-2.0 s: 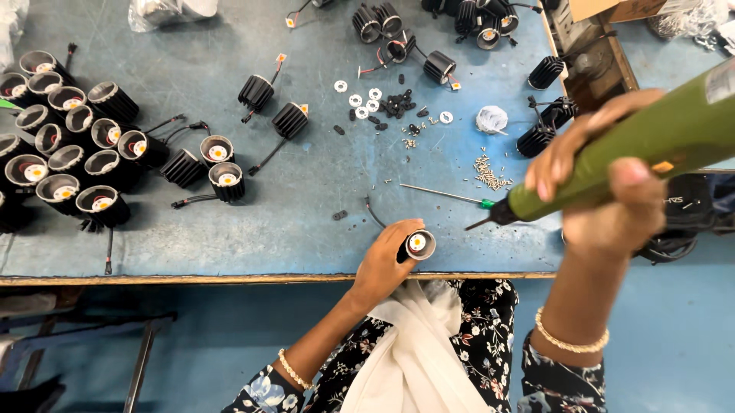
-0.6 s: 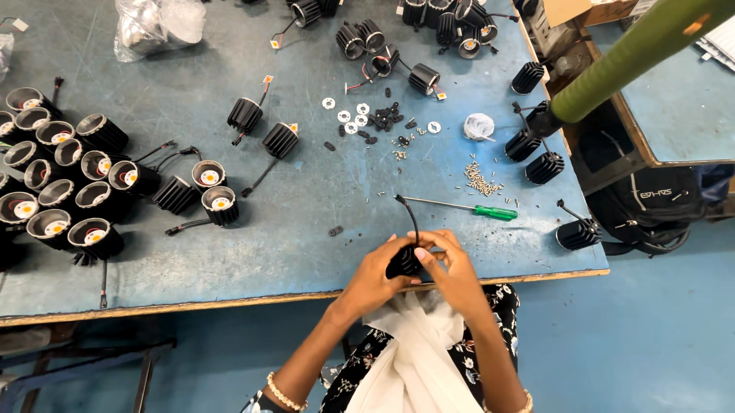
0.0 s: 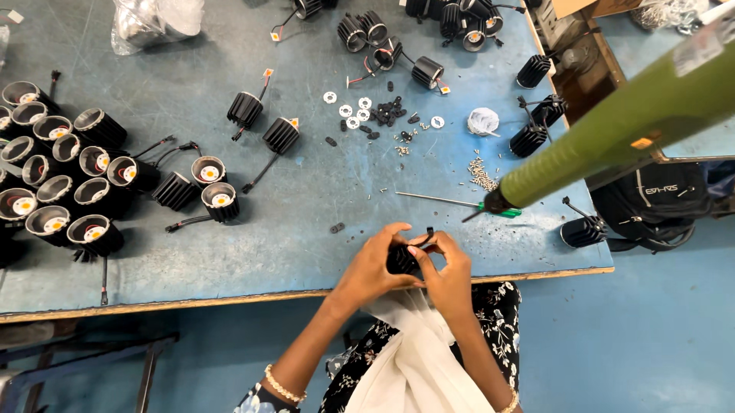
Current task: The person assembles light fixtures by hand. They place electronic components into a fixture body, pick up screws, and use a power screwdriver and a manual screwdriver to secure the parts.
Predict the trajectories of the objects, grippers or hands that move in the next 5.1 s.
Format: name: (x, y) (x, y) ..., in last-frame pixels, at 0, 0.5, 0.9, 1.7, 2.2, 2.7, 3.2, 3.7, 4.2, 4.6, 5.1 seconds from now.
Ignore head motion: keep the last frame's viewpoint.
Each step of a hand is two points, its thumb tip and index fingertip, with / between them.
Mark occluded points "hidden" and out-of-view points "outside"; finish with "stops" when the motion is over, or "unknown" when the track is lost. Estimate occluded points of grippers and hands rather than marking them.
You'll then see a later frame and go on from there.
black finned light fixture with cable: (403, 259) (398, 258) (402, 260) (400, 254) (402, 251) (408, 248) stops
small black plastic cable clamp: hidden hidden hidden hidden hidden hidden hidden hidden (423, 215) (421, 237) (419, 241)
left hand: (419, 288)/(407, 225) (410, 278)/(398, 232) (410, 271)/(401, 242) (402, 268)/(406, 251) (398, 269)/(409, 248) (402, 265)/(416, 249) (404, 255)/(410, 251) (404, 258)/(412, 251) (412, 261)/(416, 256) stops
right hand: (413, 249)/(417, 246) (415, 255)/(420, 250) (415, 269)/(421, 266) (408, 275)/(411, 266) (408, 273)/(411, 266) (411, 282)/(409, 269) (429, 138)/(420, 132) (401, 122)/(404, 117) (430, 224)/(429, 213) (427, 252)/(427, 243) (426, 256)/(425, 245)

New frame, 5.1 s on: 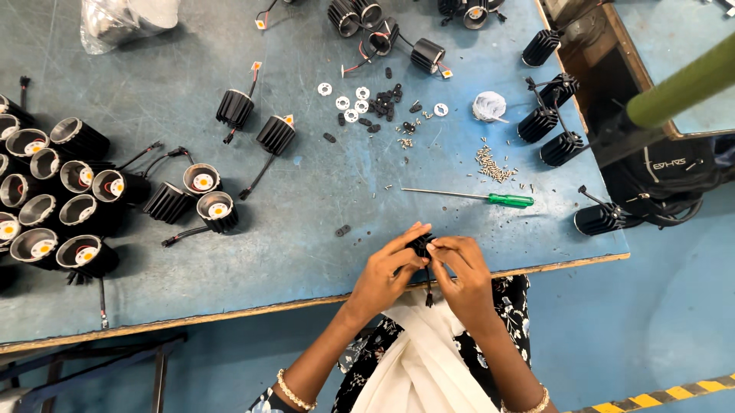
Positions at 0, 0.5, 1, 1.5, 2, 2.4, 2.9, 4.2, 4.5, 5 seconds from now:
olive green power screwdriver: (695, 83) (695, 83) (695, 83) (695, 83) (695, 83) (695, 83) (695, 83) (695, 83) outside outside
left hand: (421, 263)/(421, 264) (422, 262)/(421, 266) (419, 260)/(421, 248) (418, 258)/(427, 243) (423, 253)/(422, 248) (422, 247)/(424, 241) stops
right hand: (434, 258)/(433, 248) (435, 264)/(431, 253) (434, 267)/(430, 256) (433, 270)/(428, 257) (448, 181)/(444, 180) (427, 117)/(429, 112) (431, 111)/(432, 107) (535, 171)/(533, 171) (544, 139)/(542, 138) (491, 153)/(492, 155)

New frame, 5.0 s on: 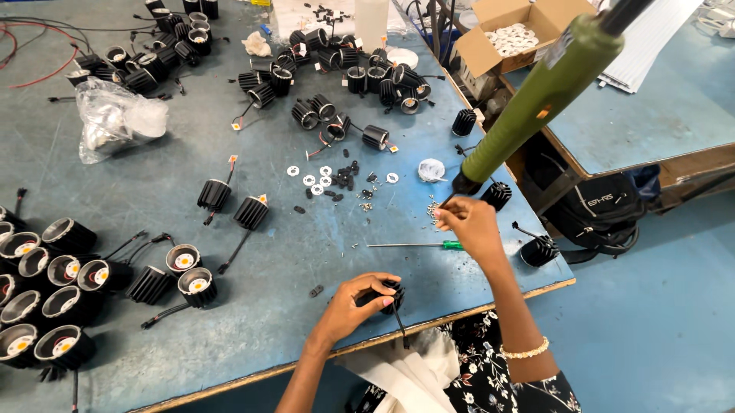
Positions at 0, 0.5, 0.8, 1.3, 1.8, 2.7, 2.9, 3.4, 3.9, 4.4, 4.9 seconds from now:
olive green power screwdriver: (534, 106) hidden hidden hidden (484, 154) (498, 142) (498, 149) (479, 149) (460, 145) hidden hidden
right hand: (436, 211)/(438, 213) (425, 214)/(435, 212) (433, 206)/(441, 208) (441, 219)/(446, 216) (436, 227)/(441, 224) (436, 230)/(450, 229) (436, 232)/(452, 231) (436, 235)/(452, 238) (431, 231)/(457, 230) (450, 235)/(455, 232) (450, 241)/(454, 234)

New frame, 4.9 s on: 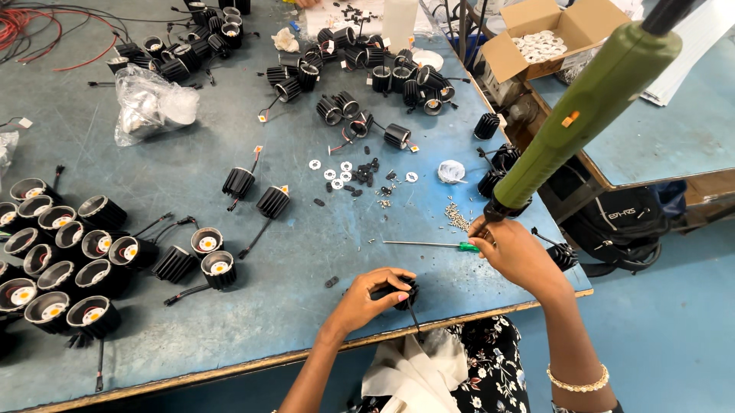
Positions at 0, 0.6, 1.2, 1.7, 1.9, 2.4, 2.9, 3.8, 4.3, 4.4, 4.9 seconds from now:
olive green power screwdriver: (577, 117) (575, 133) (589, 116) (579, 186) (568, 211) (527, 221) (522, 218) (496, 213) (495, 213) (494, 212) (503, 204)
left hand: (404, 297)/(404, 293) (402, 296)/(406, 292) (403, 297)/(405, 293) (403, 297)/(406, 291) (403, 297)/(407, 291) (404, 300)/(407, 292) (402, 300)/(407, 292) (407, 313)/(403, 293) stops
right hand: (471, 240)/(475, 234) (513, 219)/(524, 157) (583, 154)/(539, 135) (586, 217)/(513, 204) (574, 247)/(499, 226) (515, 247)/(472, 231) (504, 246)/(467, 231) (484, 235)/(454, 222) (486, 241)/(452, 223) (488, 238)/(452, 222) (500, 224)/(462, 218)

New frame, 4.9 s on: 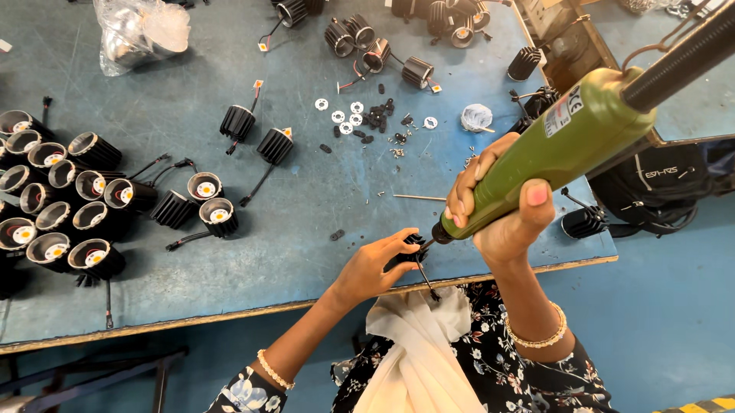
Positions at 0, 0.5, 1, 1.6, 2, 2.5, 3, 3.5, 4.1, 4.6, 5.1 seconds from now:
olive green power screwdriver: (540, 158) (536, 158) (527, 161) (522, 169) (529, 167) (561, 157) (605, 142) (550, 95) stops
green-handled manual screwdriver: (439, 198) (439, 198) (439, 198) (439, 198) (439, 198) (439, 198) (439, 198) (439, 198) (442, 194) (396, 212) (336, 209)
left hand: (416, 268)/(412, 248) (412, 265)/(410, 247) (412, 266)/(412, 250) (415, 268)/(412, 250) (415, 268)/(413, 248) (416, 266)/(413, 247) (416, 272)/(410, 233) (424, 271)/(413, 234) (413, 257)/(417, 238) (411, 253)/(401, 232) (410, 254)/(397, 233)
right hand: (542, 186)/(491, 174) (538, 184)/(488, 177) (529, 195)/(482, 176) (517, 194)/(473, 175) (525, 189)/(479, 173) (562, 198)/(495, 177) (616, 175)/(540, 159) (506, 210)/(505, 195) (495, 219)/(501, 206) (565, 239)/(572, 221) (538, 231)/(551, 220)

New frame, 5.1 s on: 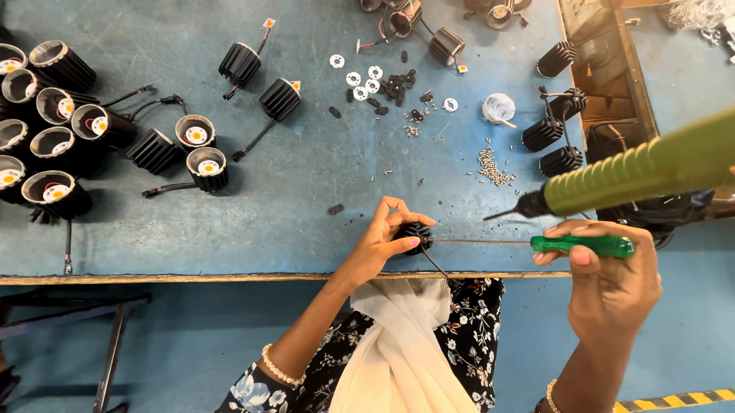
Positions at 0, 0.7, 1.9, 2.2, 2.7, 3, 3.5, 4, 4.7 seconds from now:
black finned light fixture with cable: (412, 239) (412, 239) (413, 240) (414, 238) (410, 236) (412, 238) (423, 253) (426, 256) (430, 251)
green-handled manual screwdriver: (526, 242) (499, 233) (471, 221) (462, 226) (483, 230) (558, 220) (512, 227) (460, 199) (456, 196)
left hand: (415, 240)/(405, 215) (416, 240)/(405, 219) (416, 242)/(403, 218) (415, 240)/(402, 218) (414, 238)/(405, 220) (416, 244)/(429, 230) (439, 283)/(438, 228) (444, 278)/(433, 244) (442, 270)/(433, 241)
right hand: (578, 247)/(588, 236) (542, 206)/(563, 207) (578, 168)/(535, 215) (577, 169)/(531, 204) (610, 185)/(570, 227) (734, 174)/(669, 219) (542, 249)/(564, 249) (495, 225)/(494, 223) (445, 252)/(443, 240)

